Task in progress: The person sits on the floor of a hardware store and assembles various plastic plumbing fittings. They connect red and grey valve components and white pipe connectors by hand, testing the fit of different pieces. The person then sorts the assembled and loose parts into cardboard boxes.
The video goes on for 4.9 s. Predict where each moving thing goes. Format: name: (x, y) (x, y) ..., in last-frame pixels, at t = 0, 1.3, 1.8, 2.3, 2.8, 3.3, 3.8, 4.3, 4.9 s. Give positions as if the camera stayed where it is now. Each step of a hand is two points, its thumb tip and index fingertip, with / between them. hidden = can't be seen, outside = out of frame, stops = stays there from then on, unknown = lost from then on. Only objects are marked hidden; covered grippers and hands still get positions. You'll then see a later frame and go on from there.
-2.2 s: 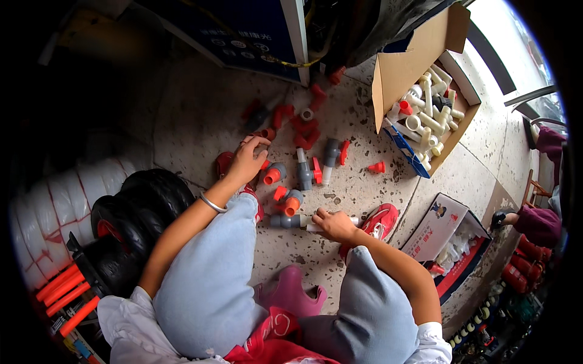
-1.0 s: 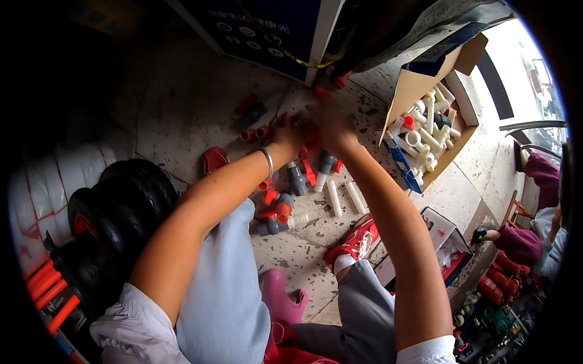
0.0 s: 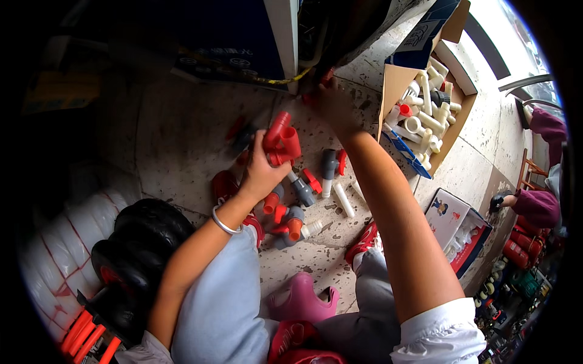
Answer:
brown cardboard box with open lid: (424, 105) (424, 105) (424, 105) (424, 105) (424, 105) (424, 105) (424, 105) (424, 105) (409, 110)
white, red and blue shoebox: (457, 232) (457, 232) (449, 245) (448, 222) stops
bunch of red pipe fittings: (282, 142) (339, 198) (415, 248) (475, 261) (474, 256) (475, 235) stops
red pipe fitting: (312, 96) (472, 236) (435, 250) (435, 250) hidden hidden hidden hidden hidden
cream cross-shaped connector: hidden hidden hidden hidden (425, 238) (431, 203) (435, 156) (426, 152) (424, 163)
white reducer coupling: (412, 124) (412, 124) (412, 124) (412, 124) (412, 124) (412, 124) (412, 124) (412, 124) (421, 159)
left hand: (286, 162)/(273, 136) (308, 208)/(317, 177) (358, 246)/(384, 217) (428, 263)/(437, 238) (433, 260)/(434, 234) (421, 270)/(428, 246) (408, 219)/(409, 205) (385, 168)/(389, 154) (379, 176)/(383, 168)
right hand: (316, 96)/(317, 85) (465, 243)/(474, 231) (417, 253)/(426, 244) (449, 232)/(450, 229) (419, 246)/(423, 239) (429, 244)/(436, 235) (429, 162)/(438, 154) (425, 159)/(431, 157) (424, 166)/(427, 155)

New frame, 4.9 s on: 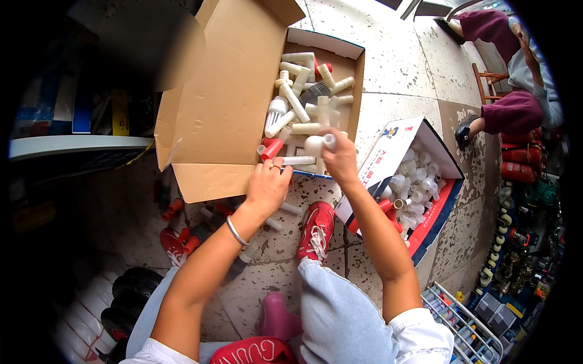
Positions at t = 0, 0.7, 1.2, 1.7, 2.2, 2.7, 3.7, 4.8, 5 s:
red tee fitting: (271, 148) (271, 148) (293, 180) (309, 204) (283, 202) (377, 231) hidden hidden hidden
cream cross-shaped connector: (334, 145) (333, 163) stops
white reducer coupling: (319, 144) (319, 188) (386, 225) stops
left hand: (284, 181)/(285, 172) (308, 192)/(307, 180) (265, 147)/(266, 140) (301, 202)/(305, 195) (277, 202)/(279, 190) (286, 194)/(291, 184) (292, 203)/(294, 194) (289, 203)/(290, 198) (289, 203)/(290, 198)
right hand: (326, 148)/(323, 136) (336, 209)/(341, 181) (389, 223)/(396, 210) (305, 204)/(307, 190) (285, 215)/(289, 193) (380, 236)/(385, 218) (296, 154)/(283, 139) (298, 136)/(290, 122) (302, 132)/(294, 118)

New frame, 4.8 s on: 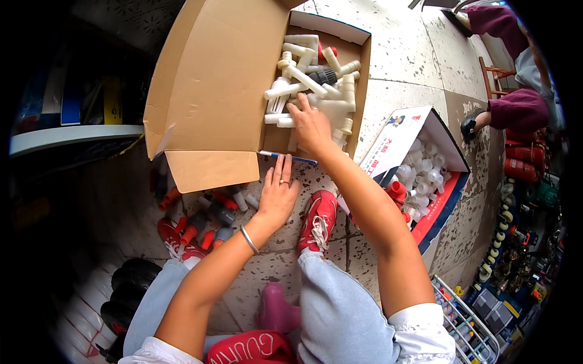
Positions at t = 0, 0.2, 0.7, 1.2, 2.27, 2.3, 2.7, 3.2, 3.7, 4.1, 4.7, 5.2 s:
cream threaded adapter: hidden hidden (302, 143) (296, 169) (281, 145) stops
bunch of off-white hose connectors: (284, 118) (290, 111) (342, 138) (335, 156) (336, 124) (336, 124) (362, 130) (330, 119) (437, 208) (411, 231) hidden hidden
left hand: (291, 191)/(291, 186) (291, 191)/(292, 186) (298, 151)/(296, 132) (280, 145)/(292, 142) (290, 148)/(283, 126) (288, 148)/(282, 127) (277, 152)/(284, 133) (288, 160)/(288, 151) (278, 158)/(282, 150) unknown
right hand: (300, 122)/(292, 108) (305, 118)/(297, 104) (317, 152)/(318, 141) (313, 174)/(311, 164) (329, 137)/(340, 128) (329, 136)/(340, 127) (350, 120)/(353, 114) (314, 133)/(329, 107) (436, 206)/(440, 180) (412, 232)/(425, 220) (399, 192)/(408, 177) (324, 132)/(328, 120)

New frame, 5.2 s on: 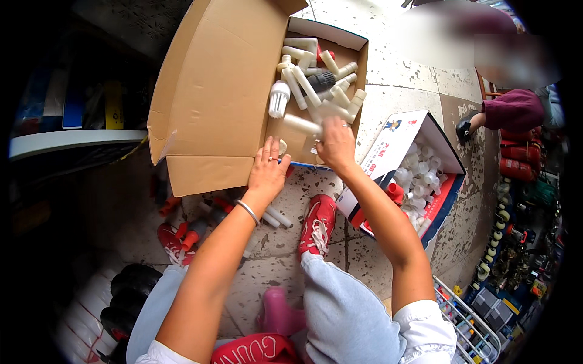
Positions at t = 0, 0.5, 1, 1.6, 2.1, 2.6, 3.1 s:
bunch of off-white tee connectors: (308, 124) (333, 114) (392, 114) (439, 220) (420, 214) hidden hidden
bunch of off-white elbow connectors: hidden hidden (338, 110) (338, 110) (338, 110) (331, 116) (400, 167)
right hand: (324, 137)/(328, 126) (348, 129)/(351, 118) (381, 129)/(389, 122) (433, 225)/(436, 228) (377, 156)/(385, 138) (340, 124)/(338, 105) (409, 163)/(421, 145)

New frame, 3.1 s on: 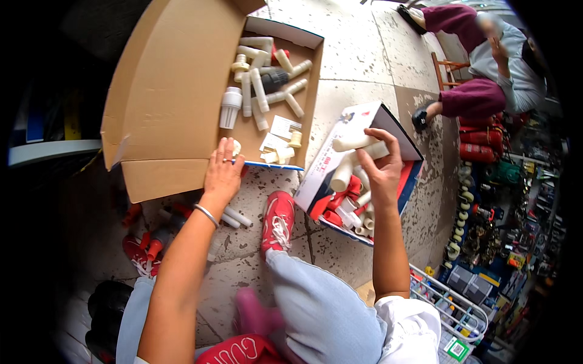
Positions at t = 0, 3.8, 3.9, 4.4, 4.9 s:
pair of translucent elbow connectors: (285, 96) (383, 209) (369, 210) (360, 205) (361, 205)
left hand: (237, 167)/(240, 156) (129, 362)/(77, 341) (125, 334)/(95, 314) (259, 241)/(253, 239) (270, 236)/(274, 231)
right hand: (362, 152)/(374, 133) (377, 221)/(391, 213) (367, 228)/(383, 214) (364, 216)/(378, 204) (343, 220)/(344, 206)

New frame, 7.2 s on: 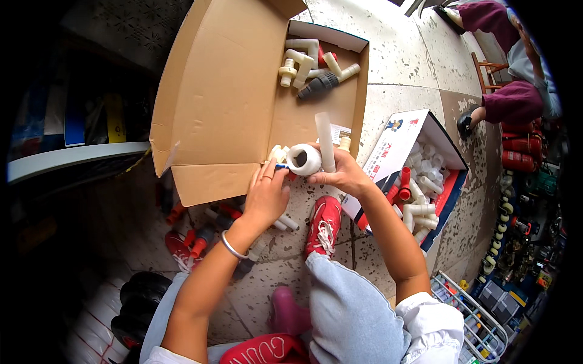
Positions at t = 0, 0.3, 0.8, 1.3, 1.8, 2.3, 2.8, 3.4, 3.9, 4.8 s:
translucent white hose connector: (325, 142) (341, 150) (437, 152) (428, 184) stops
white slotted foot valve: (303, 159) (315, 169) (313, 165) (351, 190) (337, 187) (358, 195) (341, 199) (358, 192) (329, 193) (303, 171)
dark grey foot valve: (318, 86) (318, 86) (318, 86) (318, 86) (318, 86) (318, 86) (318, 86) (318, 86) (318, 86) (337, 91)
left hand: (284, 186)/(285, 174) (306, 185)/(303, 167) (273, 162)/(290, 156) (291, 173)/(314, 169) (298, 177)/(319, 175) (351, 228)/(346, 198) (341, 226)/(345, 208) (298, 170)/(316, 170) (305, 178)/(325, 180) (281, 170)/(298, 174)
right hand: (309, 181)/(304, 148) (317, 193)/(311, 154) (432, 159)/(439, 147) (323, 221)/(336, 175) (366, 194)/(370, 167) (377, 179)/(349, 169) (373, 181)/(346, 167) (364, 213)/(408, 177) (338, 214)/(366, 178) (323, 113)/(324, 109)

